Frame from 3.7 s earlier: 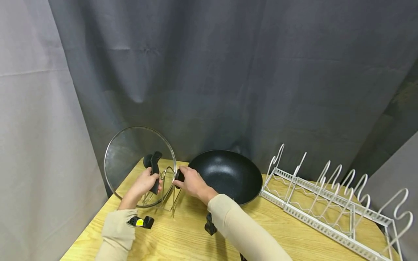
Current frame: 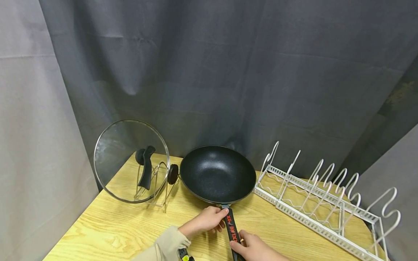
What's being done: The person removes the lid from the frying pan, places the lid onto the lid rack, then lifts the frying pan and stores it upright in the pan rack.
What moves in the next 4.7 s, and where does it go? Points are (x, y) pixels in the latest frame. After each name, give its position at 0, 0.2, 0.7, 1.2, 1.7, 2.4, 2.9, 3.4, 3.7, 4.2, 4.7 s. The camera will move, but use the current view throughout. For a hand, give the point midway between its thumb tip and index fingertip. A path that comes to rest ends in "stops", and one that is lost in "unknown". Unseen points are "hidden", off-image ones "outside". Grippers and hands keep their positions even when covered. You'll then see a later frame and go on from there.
black frying pan: (218, 175) (218, 175) (218, 175) (218, 174) (218, 174) (218, 172) (218, 173) (218, 170) (219, 165) (220, 156) (217, 149)
left hand: (233, 214) (236, 212) (242, 208) (242, 206) (240, 203) (239, 200) (240, 201) (240, 199) (241, 198) (241, 192) (241, 190)
right hand: (238, 241) (238, 241) (236, 240) (235, 238) (234, 236) (228, 232) (233, 236) (234, 237) (234, 237) (235, 234) (236, 233)

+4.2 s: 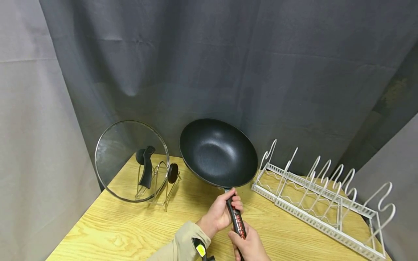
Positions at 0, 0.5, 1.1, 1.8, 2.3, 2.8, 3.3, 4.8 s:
black frying pan: (219, 154) (216, 148) (218, 142) (226, 130) (240, 123) (258, 123) (273, 124) (284, 135)
left hand: (240, 189) (240, 187) (244, 188) (250, 186) (257, 184) (268, 184) (276, 186) (288, 199)
right hand: (235, 230) (235, 229) (234, 229) (236, 228) (237, 223) (244, 220) (249, 218) (263, 223)

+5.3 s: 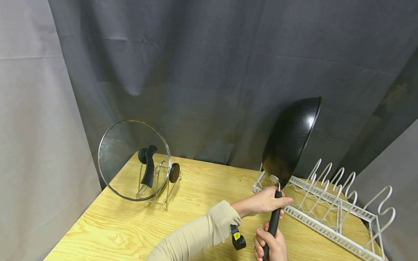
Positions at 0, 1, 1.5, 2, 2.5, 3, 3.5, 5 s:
black frying pan: (289, 141) (289, 154) stops

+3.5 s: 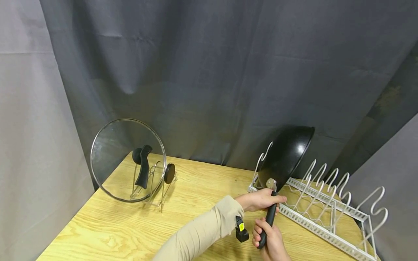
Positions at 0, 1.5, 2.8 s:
left hand: (286, 200) (280, 206) (278, 205)
right hand: (263, 219) (256, 224) (259, 223)

